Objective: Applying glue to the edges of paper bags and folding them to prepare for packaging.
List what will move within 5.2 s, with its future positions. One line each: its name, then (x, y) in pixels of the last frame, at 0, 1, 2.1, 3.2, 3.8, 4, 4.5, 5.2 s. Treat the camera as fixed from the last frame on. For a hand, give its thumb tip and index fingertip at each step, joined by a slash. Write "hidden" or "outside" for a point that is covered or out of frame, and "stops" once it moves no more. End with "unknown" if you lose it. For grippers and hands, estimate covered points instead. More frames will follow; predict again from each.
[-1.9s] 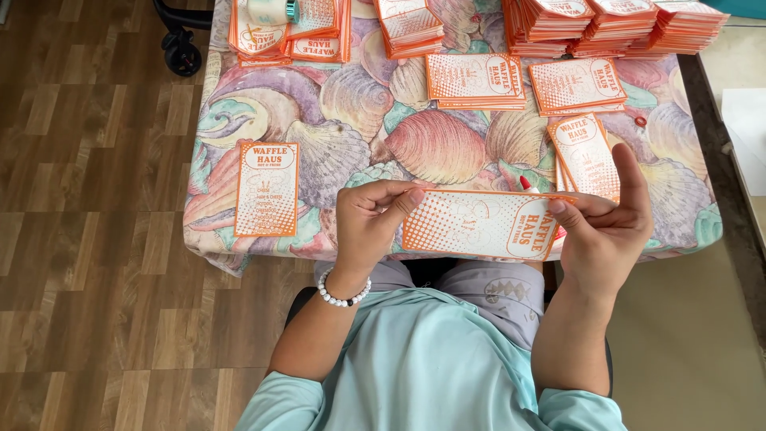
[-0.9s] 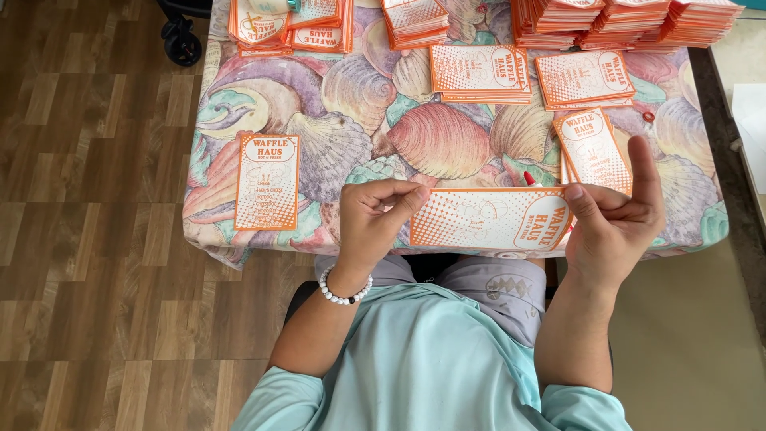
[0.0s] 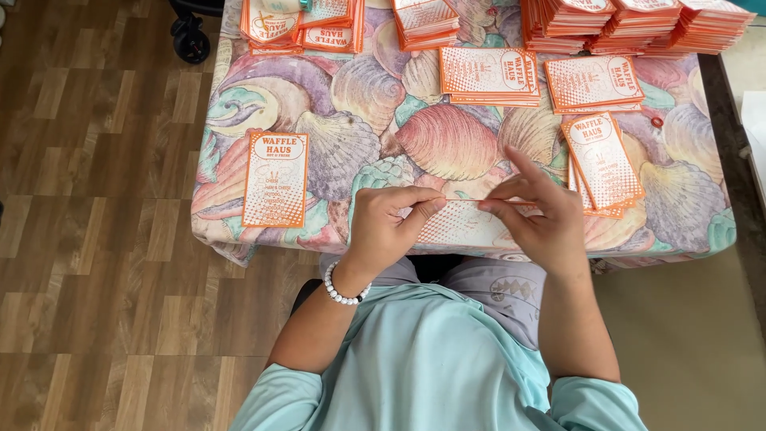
orange and white paper bag: (469, 223) (488, 240) (472, 226) (469, 222) (460, 149) (507, 167) (591, 141) (602, 157)
orange and white paper bag: (275, 180) (275, 180) (275, 180) (275, 180) (275, 180) (275, 180) (273, 167) (284, 167)
white glue bottle with red tip: (542, 186) (542, 186) (542, 186) (542, 186) (542, 186) (542, 186) (542, 186) (559, 210)
left hand: (438, 195)/(443, 198) (427, 203)/(426, 203) (468, 205)/(465, 204) (437, 202)/(433, 195) (405, 165)/(395, 157) (448, 185)/(442, 180) (314, 187)/(280, 166) (289, 179)/(291, 185)
right hand: (482, 203)/(509, 148) (549, 221)/(603, 165) (472, 210)/(482, 193) (511, 200)/(558, 146) (539, 205)/(558, 164) (500, 188)/(512, 190) (569, 169)/(600, 151) (555, 234)/(566, 213)

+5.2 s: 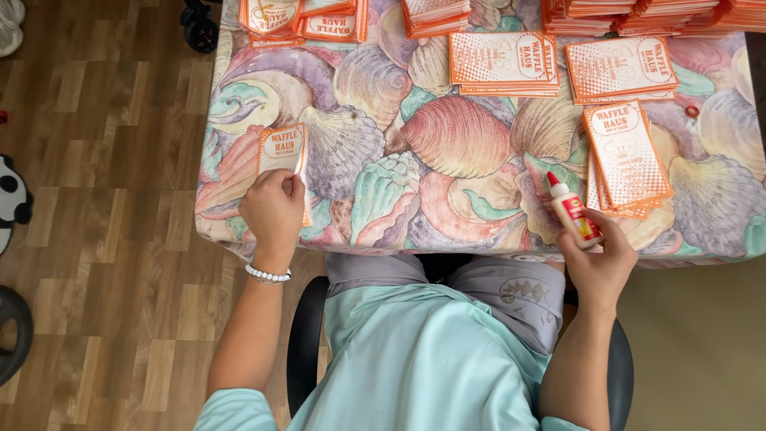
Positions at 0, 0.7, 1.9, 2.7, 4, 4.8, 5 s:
orange and white paper bag: (285, 168) (468, 144) (477, 168) stops
white glue bottle with red tip: (574, 215) (644, 233) (515, 191) (473, 209) (488, 206) (564, 190) (578, 188)
left hand: (292, 178)/(294, 184) (436, 161)/(441, 163) (429, 242)/(440, 222) (427, 256)/(441, 232) (433, 273)/(441, 231) stops
right hand: (572, 236)/(584, 214) (687, 237)/(628, 250) (546, 180)/(520, 159) (461, 217)/(482, 199) (480, 210)/(500, 199) (559, 184)/(576, 181) (574, 179)/(592, 182)

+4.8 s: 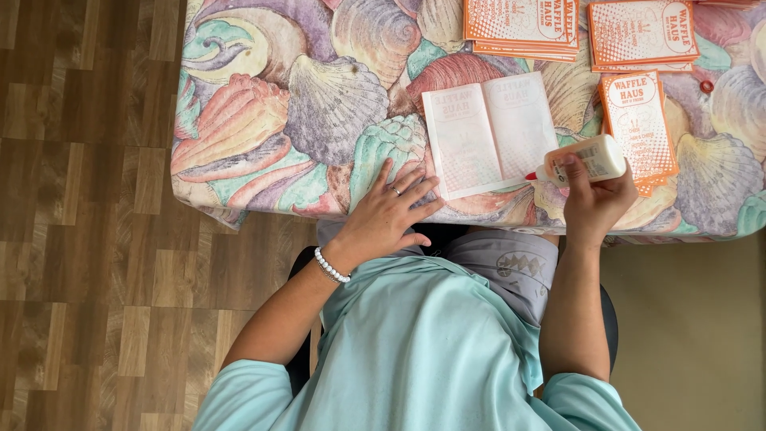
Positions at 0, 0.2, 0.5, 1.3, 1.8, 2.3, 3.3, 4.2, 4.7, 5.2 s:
orange and white paper bag: (492, 135) (492, 136) (492, 135) (487, 131) (483, 129) (479, 133) (467, 138) (488, 157) (482, 134) (456, 176)
white glue bottle with red tip: (583, 162) (597, 160) (619, 153) (491, 162) (473, 147) (458, 105) (534, 60) (615, 208) (611, 198) (628, 210)
left hand: (431, 243)/(441, 201) (430, 244)/(442, 201) (427, 245)/(441, 202) (427, 241)/(440, 203) (424, 238)/(439, 200) (423, 236)/(437, 200) (428, 195)/(428, 179) (468, 132)/(470, 72) (455, 108)/(494, 52) (386, 118)/(388, 61)
right hand: (570, 155)/(587, 153) (586, 151)/(603, 155) (606, 142)/(624, 143) (478, 164)/(501, 153) (465, 149)/(487, 138) (451, 106)/(477, 99) (562, 53)/(554, 52) (609, 199)/(653, 210) (629, 206)/(661, 211) (571, 149)/(580, 104)

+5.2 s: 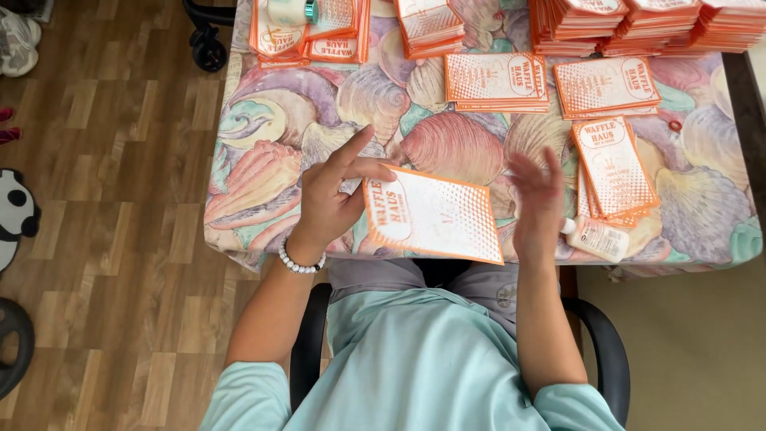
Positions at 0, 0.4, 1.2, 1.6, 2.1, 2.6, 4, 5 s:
orange and white paper bag: (433, 215) (418, 212) (486, 216) (486, 237) (490, 236) (492, 233) (495, 234) (468, 217)
left hand: (374, 171)/(370, 130) (349, 187)/(343, 139) (488, 212)/(487, 188) (462, 207)/(460, 198) (455, 208)/(446, 190) (479, 230)/(452, 166) (476, 219)/(469, 195) (430, 190)/(426, 186)
right hand: (543, 188)/(549, 150) (459, 207)/(503, 129) (485, 210)/(524, 148) (519, 225)/(587, 170) (525, 222)/(602, 173) (517, 222)/(591, 172) (527, 224)/(598, 174) (548, 205)/(636, 174)

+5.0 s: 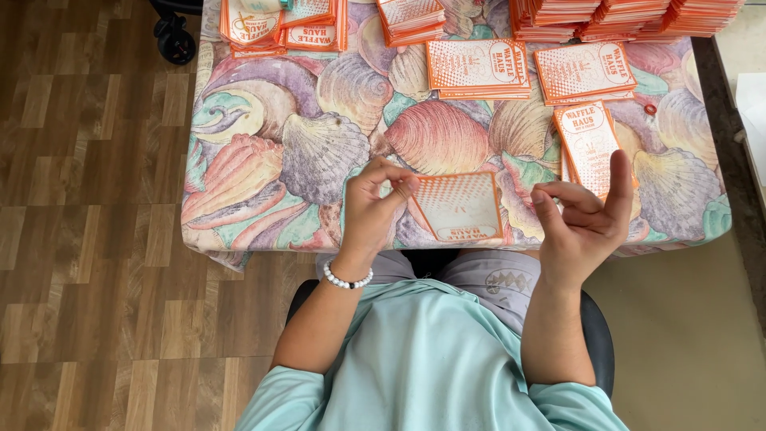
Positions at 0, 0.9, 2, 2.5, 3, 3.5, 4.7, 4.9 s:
orange and white paper bag: (458, 206) (443, 182) (475, 219) (455, 228) (478, 199) (483, 219) stops
left hand: (419, 180)/(415, 176) (408, 184)/(403, 182) (440, 215)/(436, 215) (404, 188)/(414, 170) (417, 183)/(415, 175) (427, 192)/(424, 188) (410, 192)/(412, 183) (410, 194)/(411, 185)
right hand: (537, 191)/(622, 156) (518, 241)/(519, 214) (527, 213)/(619, 159) (505, 212)/(587, 159) (543, 217)/(617, 147) (553, 200)/(649, 151) (573, 219)/(618, 160) (570, 202)/(639, 158)

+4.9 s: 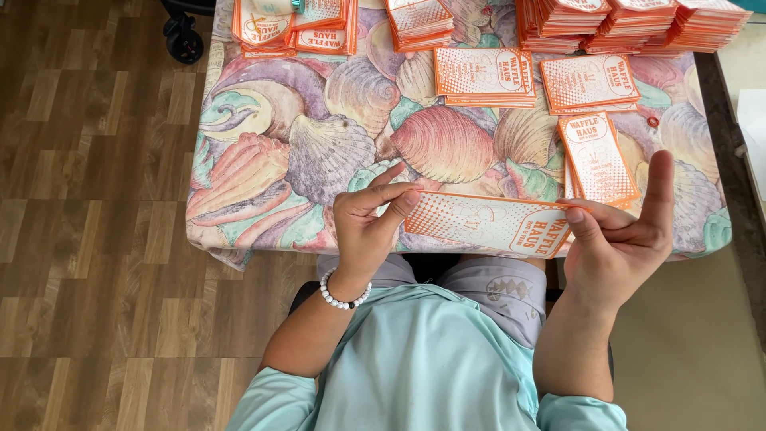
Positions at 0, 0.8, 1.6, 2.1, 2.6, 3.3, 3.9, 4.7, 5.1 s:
orange and white paper bag: (488, 224) (488, 226) (457, 222) (466, 231) (467, 232) (424, 211) (546, 177) (599, 146) (568, 137)
small stack of orange and white paper bags: (597, 165) (597, 165) (597, 165) (597, 165) (597, 165) (597, 165) (597, 165) (595, 144) (574, 118)
left hand: (414, 194)/(416, 186) (415, 199)/(415, 196) (404, 186)/(407, 186) (397, 200)/(400, 198) (404, 199)/(407, 197) (368, 176)/(371, 178) (522, 263)/(521, 241) (577, 152)/(573, 134) (538, 149)/(544, 111)
right hand: (572, 207)/(640, 165) (575, 202)/(600, 189) (501, 210)/(550, 133) (538, 215)/(609, 152) (543, 208)/(601, 147) (539, 190)/(586, 144) (536, 205)/(570, 182) (589, 151)/(603, 146) (554, 158)/(583, 113)

